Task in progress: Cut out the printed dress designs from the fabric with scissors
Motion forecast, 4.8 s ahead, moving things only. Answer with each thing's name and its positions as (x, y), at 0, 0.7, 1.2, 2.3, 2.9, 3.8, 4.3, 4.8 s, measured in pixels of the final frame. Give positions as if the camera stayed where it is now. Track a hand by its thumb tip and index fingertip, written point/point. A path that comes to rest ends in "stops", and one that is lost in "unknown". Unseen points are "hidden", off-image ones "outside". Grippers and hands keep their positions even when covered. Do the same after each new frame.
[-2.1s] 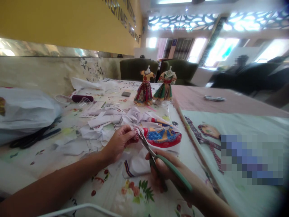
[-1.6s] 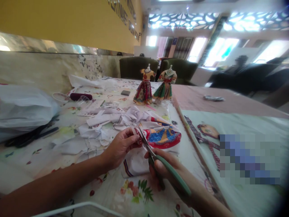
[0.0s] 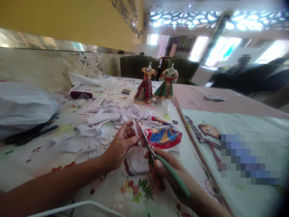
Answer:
right hand: (151, 159)/(147, 161) (150, 159)/(146, 161) (150, 159)/(146, 162) (149, 163)/(145, 159) (150, 164)/(145, 160) (148, 163)/(144, 161) (148, 166)/(145, 160) (146, 163)/(145, 163)

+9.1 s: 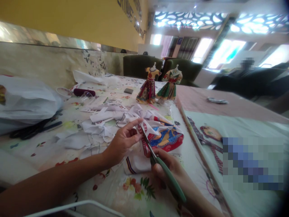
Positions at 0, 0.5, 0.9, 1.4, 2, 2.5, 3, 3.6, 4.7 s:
left hand: (145, 134)/(143, 119) (146, 136)/(144, 119) (145, 136)/(143, 119) (145, 135)/(144, 120) (145, 137)/(143, 119) (145, 138)/(143, 119) (145, 138)/(143, 119) (146, 139)/(142, 119) (146, 140)/(142, 118)

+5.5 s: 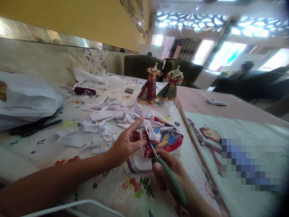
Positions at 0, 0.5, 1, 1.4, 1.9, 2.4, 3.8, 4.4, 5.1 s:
green-handled scissors: (157, 160) (157, 159) (158, 160) (158, 160) (158, 161) (158, 161) (158, 161) (167, 151) (173, 145)
left hand: (148, 141)/(142, 118) (145, 134)/(145, 117) (146, 137)/(147, 117) (147, 139)/(148, 118) (147, 139)/(146, 117) (146, 139)/(144, 115) (147, 142)/(147, 117) (145, 135)/(141, 116) (144, 133)/(145, 129)
right hand: (151, 162)/(149, 160) (153, 167)/(150, 158) (155, 168)/(149, 157) (154, 168)/(150, 159) (152, 167)/(149, 161) (151, 166)/(149, 161) (151, 166)/(150, 160) (161, 149)/(160, 154) (164, 143)/(164, 145)

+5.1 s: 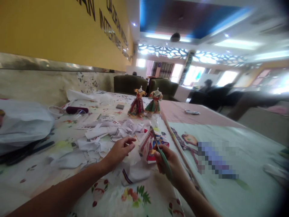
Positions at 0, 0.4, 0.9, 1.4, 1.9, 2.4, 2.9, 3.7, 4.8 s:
green-handled scissors: (159, 151) (143, 153) (132, 154) (131, 156) (133, 157) (135, 157) (139, 161) (139, 164) (143, 159)
white fabric with red and blue dress print: (151, 149) (147, 145) (141, 147) (140, 149) (142, 150) (143, 148) (146, 148) (147, 149) (149, 147)
left hand: (137, 145)/(137, 141) (138, 145)/(142, 143) (126, 134)/(126, 132) (126, 132)/(125, 141) (128, 135)/(127, 143) (126, 132)/(125, 133) (130, 137)/(124, 135) (128, 136)/(128, 139) (132, 142)/(134, 137)
right hand: (153, 150)/(154, 153) (133, 154)/(139, 154) (122, 152)/(128, 153) (123, 155)/(127, 153) (127, 155)/(128, 156) (129, 157)/(132, 156) (138, 160)/(133, 164) (140, 155)/(135, 164) (146, 150)/(138, 159)

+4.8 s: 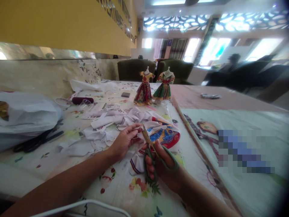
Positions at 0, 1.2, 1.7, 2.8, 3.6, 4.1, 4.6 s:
green-handled scissors: (151, 149) (150, 149) (148, 150) (148, 155) stops
left hand: (139, 131)/(141, 125) (143, 135)/(139, 126) (136, 127)/(138, 123) (137, 129)/(132, 116) stops
right hand: (154, 140)/(145, 149) (150, 146)/(147, 156) (147, 149)/(144, 156) (142, 157)/(141, 155) (144, 154)/(143, 154) (144, 153)/(146, 158) (141, 155)/(143, 156)

